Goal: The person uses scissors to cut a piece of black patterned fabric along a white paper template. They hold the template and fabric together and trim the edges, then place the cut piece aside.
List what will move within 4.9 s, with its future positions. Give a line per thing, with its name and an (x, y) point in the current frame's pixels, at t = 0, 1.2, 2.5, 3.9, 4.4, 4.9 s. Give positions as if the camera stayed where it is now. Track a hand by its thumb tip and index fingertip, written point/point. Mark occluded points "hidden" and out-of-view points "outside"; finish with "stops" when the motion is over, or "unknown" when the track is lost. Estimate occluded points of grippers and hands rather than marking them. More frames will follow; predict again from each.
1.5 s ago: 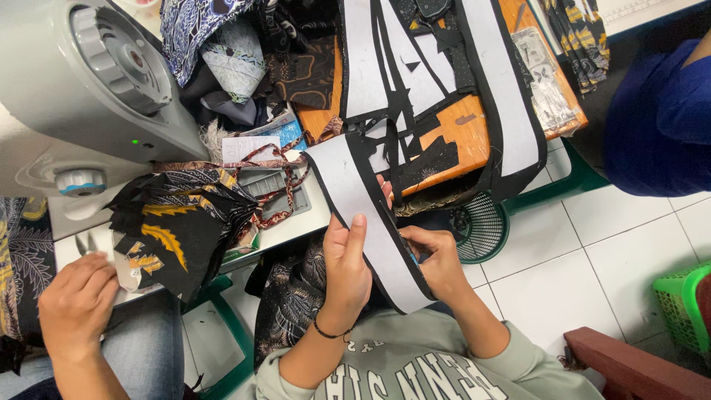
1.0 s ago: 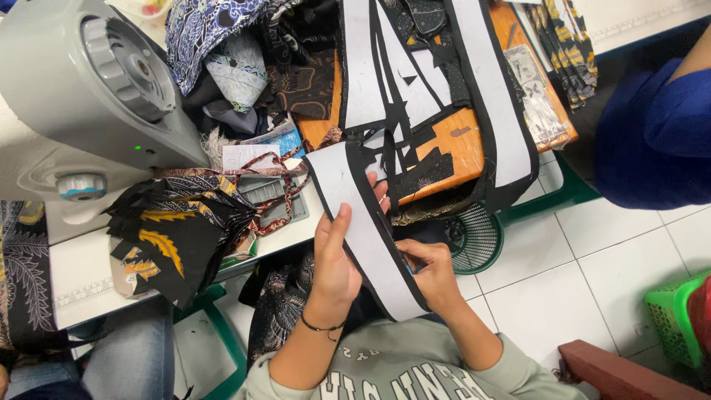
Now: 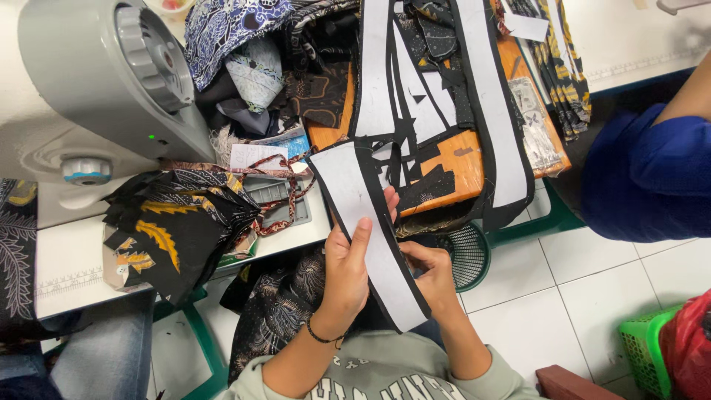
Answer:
black fabric strip with white template: (371, 231) (362, 219) (364, 223) (368, 229) (365, 234) (368, 238)
left hand: (367, 216)/(380, 193) (362, 208)/(374, 183) (362, 216)/(373, 192) (362, 210)/(376, 188) (362, 222)/(378, 201) (367, 226)/(383, 210)

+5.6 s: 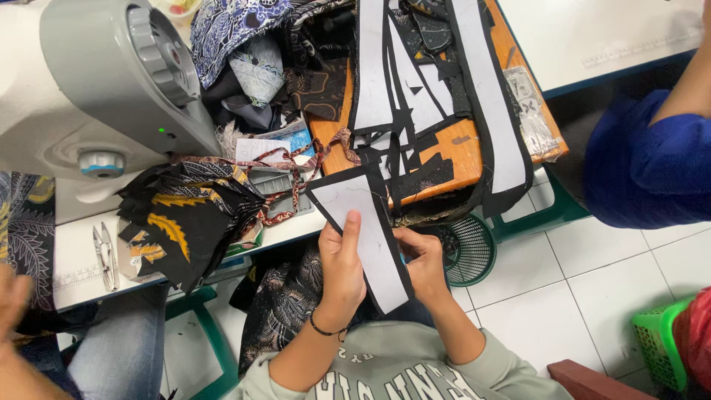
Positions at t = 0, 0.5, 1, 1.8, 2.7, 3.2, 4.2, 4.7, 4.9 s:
black fabric strip with white template: (369, 236) (370, 237) (370, 239) (371, 242) (370, 243) (346, 235) (335, 229) (349, 227) (350, 226)
blue-handled scissors: (400, 250) (401, 251) (400, 250) (400, 248) (403, 241) (418, 252) (405, 280) (398, 275) (398, 275)
left hand: (352, 214)/(362, 205) (352, 219)/(364, 209) (355, 224)/(368, 215) (362, 234)/(377, 230) (361, 235)/(376, 224) (331, 218)/(352, 194) (319, 211)/(335, 187) (345, 226)/(359, 201) (348, 229)/(363, 203)
right hand: (377, 258)/(379, 238) (378, 258)/(380, 236) (379, 258)/(380, 236) (380, 256)/(382, 233) (387, 242)/(388, 232) (397, 265)/(393, 236) (385, 294)/(385, 271) (382, 292)/(382, 266) (380, 292)/(381, 264)

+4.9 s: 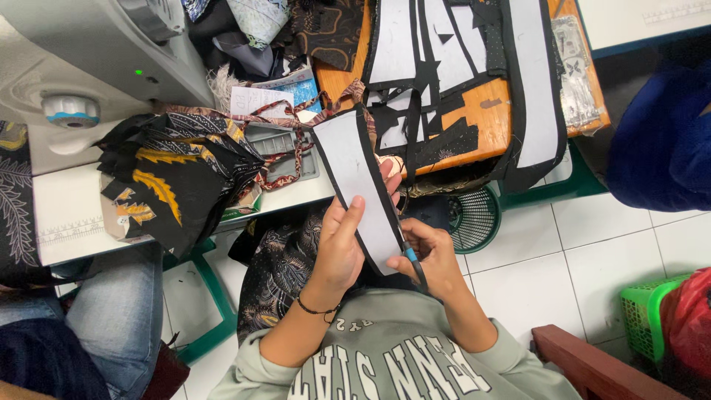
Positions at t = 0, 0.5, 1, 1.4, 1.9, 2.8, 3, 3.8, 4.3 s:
left hand: (360, 195)/(377, 167) (363, 200)/(379, 171) (360, 199)/(376, 171) (351, 196)/(368, 167) (351, 201)/(366, 170) (358, 204)/(373, 173) (360, 205)/(375, 174) (346, 182)/(364, 153) (350, 189)/(369, 162)
right hand: (387, 263)/(388, 233) (383, 256)/(390, 230) (382, 255)/(389, 227) (384, 268)/(388, 233) (380, 258)/(386, 232) stops

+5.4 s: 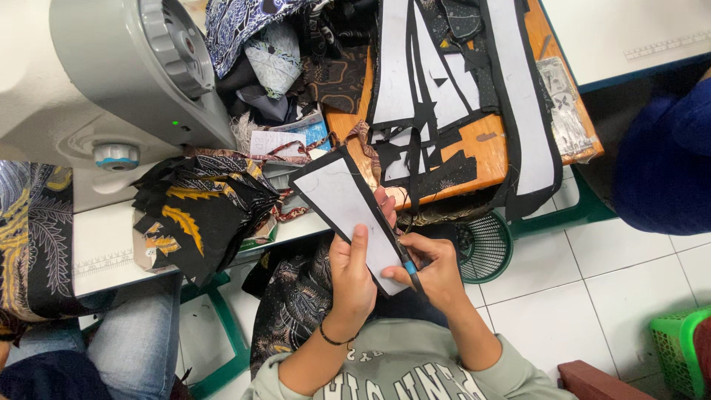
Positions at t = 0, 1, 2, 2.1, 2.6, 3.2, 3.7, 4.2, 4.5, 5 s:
black fabric strip with white template: (357, 220) (357, 221) (355, 231) (355, 231) (356, 233) (357, 233) (356, 232) (351, 228) (325, 210) (320, 171)
blue-handled scissors: (407, 262) (406, 258) (402, 261) (402, 262) (399, 260) (399, 256) (400, 254) (406, 249) (417, 249) (420, 257)
left hand: (360, 223)/(374, 197) (365, 229)/(378, 201) (348, 225)/(367, 196) (347, 225)/(366, 196) (352, 227)/(367, 197) (355, 228)/(367, 198) (356, 228)/(371, 198) (342, 220)/(362, 189) (304, 189)/(324, 155) (268, 110)/(298, 77)

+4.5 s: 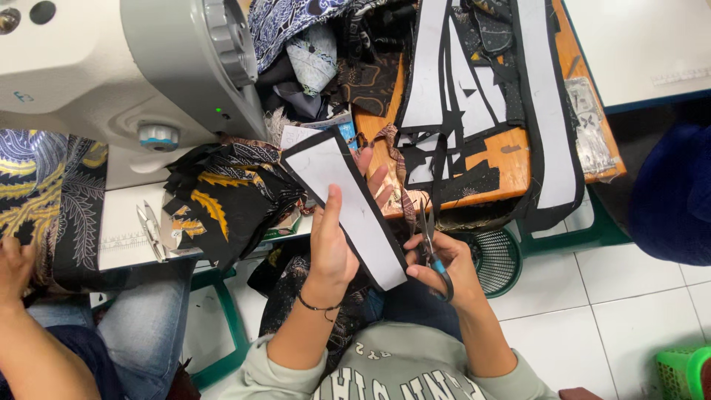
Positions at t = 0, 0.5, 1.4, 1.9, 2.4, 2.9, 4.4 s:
black fabric strip with white template: (350, 207) (347, 170) (374, 206) (374, 205) (378, 200) (375, 204) (378, 208)
left hand: (332, 185)/(353, 154) (308, 105)/(338, 76) (370, 196)/(383, 165) (374, 198)/(386, 168) (384, 201)/(396, 172) (381, 205)/(392, 175) (386, 216)/(398, 186)
right hand: (408, 272)/(409, 248) (407, 277)/(410, 255) (402, 278)/(403, 251) (406, 274)/(405, 250) (401, 267)/(407, 240) (395, 265)/(404, 240) (392, 263)/(406, 242)

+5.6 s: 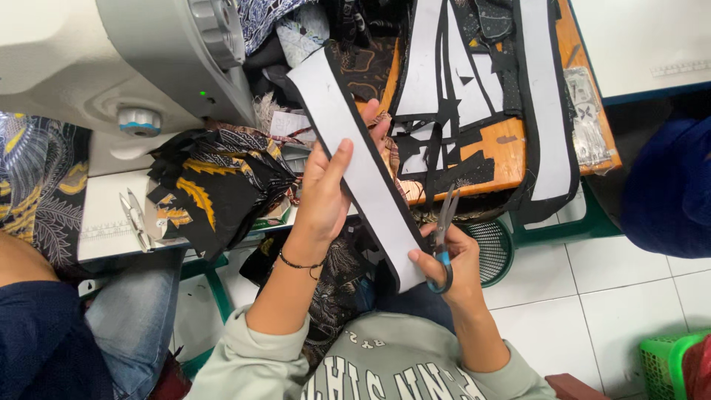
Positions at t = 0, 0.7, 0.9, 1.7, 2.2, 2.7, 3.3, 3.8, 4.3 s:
black fabric strip with white template: (355, 161) (356, 157) (359, 154) (307, 200) (351, 139) (402, 69) (433, 26) (460, 42) (450, 28)
blue-handled scissors: (441, 244) (435, 255) (434, 259) (516, 131) (501, 121) stops
left hand: (350, 144)/(359, 113) (368, 191)/(381, 161) (371, 184)/(384, 155) (316, 264)/(327, 239) (348, 136)/(364, 91) unknown
right hand: (411, 255)/(419, 236) (409, 266)/(414, 246) (402, 271)/(410, 247) (490, 138)/(513, 130) (442, 137)/(455, 110) (419, 146)/(434, 141) (420, 150)/(438, 145) outside outside

